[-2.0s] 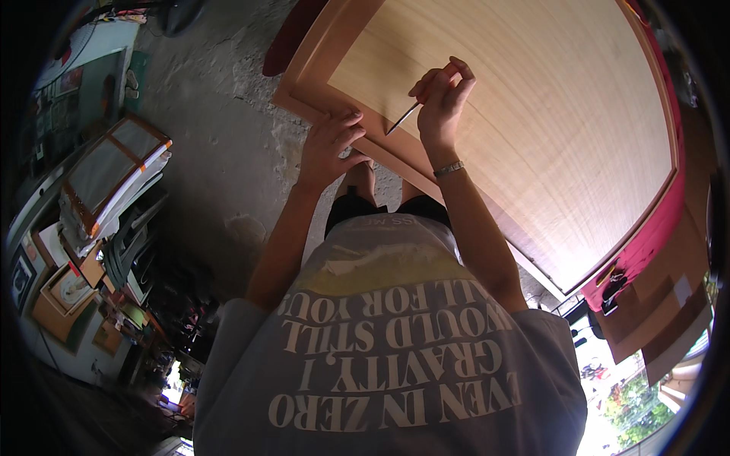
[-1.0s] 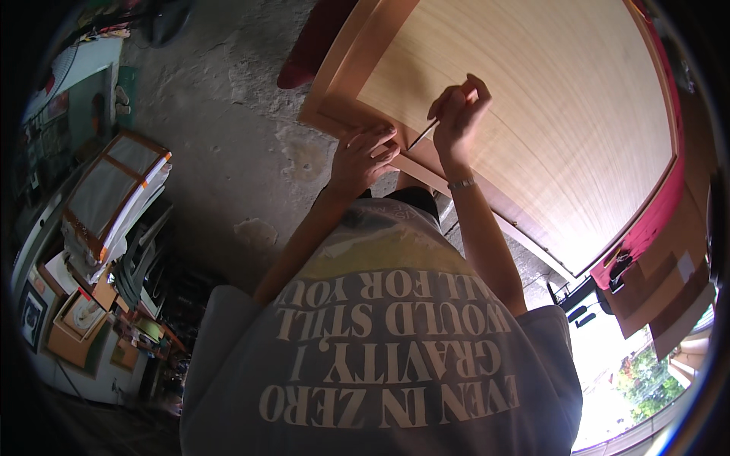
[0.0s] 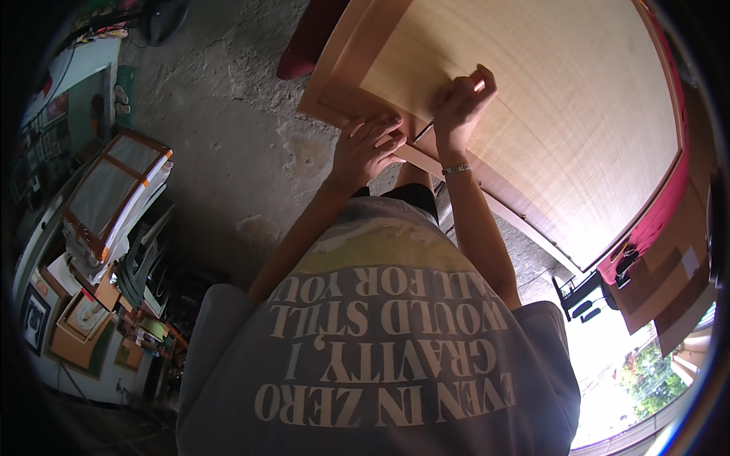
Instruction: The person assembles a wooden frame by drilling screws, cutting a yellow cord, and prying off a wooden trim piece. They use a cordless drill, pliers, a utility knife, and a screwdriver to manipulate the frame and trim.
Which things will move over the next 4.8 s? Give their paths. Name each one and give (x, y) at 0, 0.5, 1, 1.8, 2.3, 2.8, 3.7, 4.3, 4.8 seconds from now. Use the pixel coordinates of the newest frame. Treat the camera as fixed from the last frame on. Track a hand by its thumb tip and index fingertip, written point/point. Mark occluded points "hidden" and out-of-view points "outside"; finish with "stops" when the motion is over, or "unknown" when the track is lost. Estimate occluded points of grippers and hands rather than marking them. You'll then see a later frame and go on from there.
orange-handled screwdriver: (445, 114) (442, 132) (391, 58) (383, 69) (385, 74) (381, 82) (383, 79) (376, 70) (448, 49)
left hand: (398, 162)/(403, 138) (399, 160)/(404, 135) (338, 127)/(335, 98) (332, 110)/(341, 109) (334, 111)/(343, 106) (346, 101)/(346, 98) (348, 94)/(346, 89) (348, 94)/(346, 93) (333, 117)/(317, 113)
right hand: (468, 78)/(476, 67) (458, 119)/(461, 118) (413, 25)/(424, 12) (410, 33)/(416, 19) (408, 38)/(418, 24) (409, 64)/(428, 47) (409, 56)/(425, 39) (394, 31)/(399, 17) (472, 41)/(483, 32)

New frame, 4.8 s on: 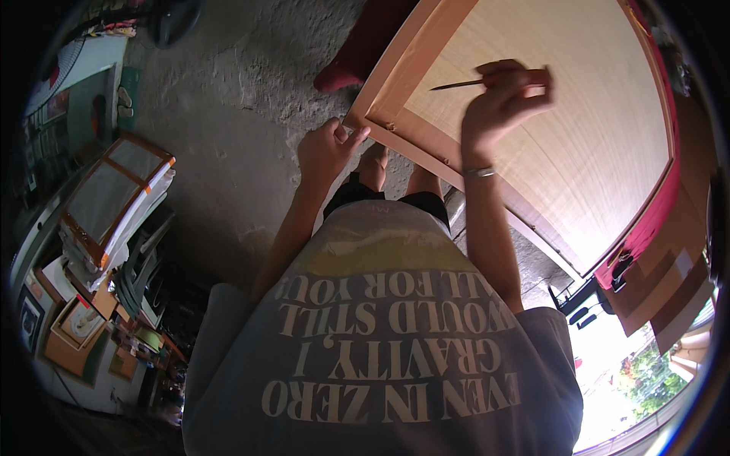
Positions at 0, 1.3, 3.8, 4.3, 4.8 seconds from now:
orange-handled screwdriver: (488, 81) (539, 144) stops
black and orange pliers: hidden (624, 297) (604, 298) (600, 298) (596, 298)
left hand: (367, 132)/(349, 127) (453, 185)/(450, 179) (618, 331)/(624, 313) (557, 266)/(550, 267) (566, 276)/(565, 269)
right hand: (509, 75)/(518, 68) (509, 278)/(512, 272) (578, 278)/(582, 276) (575, 280)/(579, 281) (569, 282)/(573, 286)

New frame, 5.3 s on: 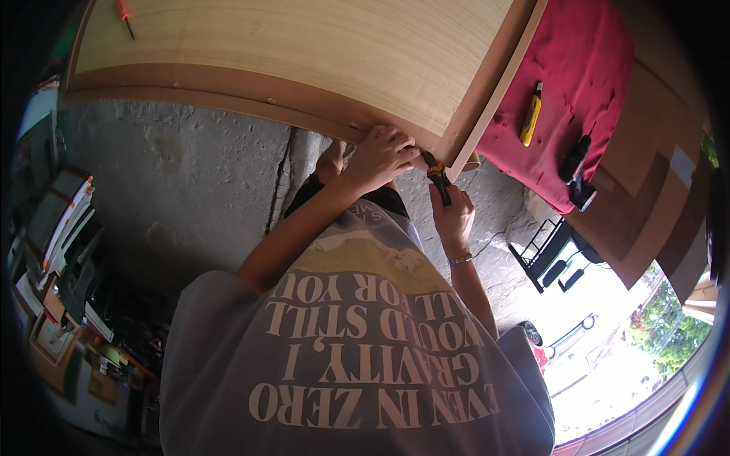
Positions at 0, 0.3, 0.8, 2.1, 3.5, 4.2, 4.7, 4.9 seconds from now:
black and orange pliers: (437, 176) (463, 168) (389, 141) (402, 137) (330, 112) (313, 114) stops
left hand: (411, 168)/(415, 153) (410, 147)/(412, 139) (336, 139)/(330, 158) (333, 119)/(336, 152) (246, 106)/(239, 119) (265, 91)/(247, 102) (262, 86)/(247, 99) (262, 85)/(247, 99)
right hand: (437, 184)/(446, 190) (452, 177)/(459, 187) (393, 159)/(406, 153) (397, 155)/(413, 163) (328, 123)/(345, 130) (318, 128)/(335, 122) stops

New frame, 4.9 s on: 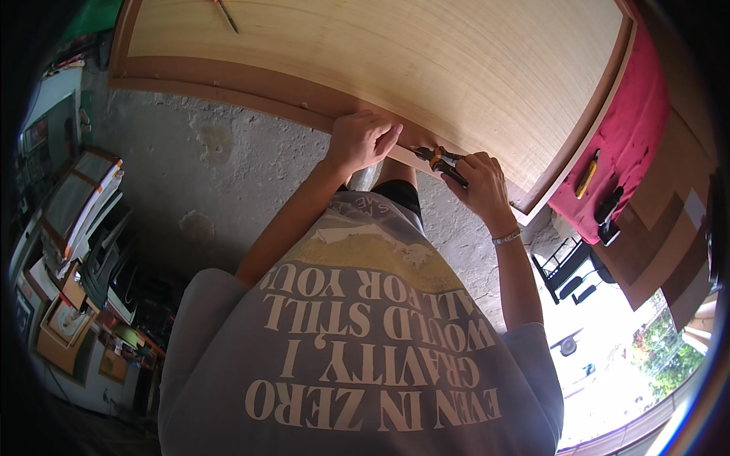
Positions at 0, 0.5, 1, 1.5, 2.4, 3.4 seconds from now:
black and orange pliers: (440, 162) (441, 160) (434, 173) (425, 174) (344, 113) (327, 143)
left hand: (400, 126)/(381, 135) (400, 126)/(380, 136) (401, 124)/(378, 137) (392, 123)/(386, 148) (298, 112)/(294, 95) (292, 116)/(306, 132)
right hand: (446, 176)/(460, 174) (447, 173)/(461, 171) (430, 187)/(441, 187) (425, 186)/(443, 194) (346, 128)/(362, 123) (341, 161)/(356, 152)

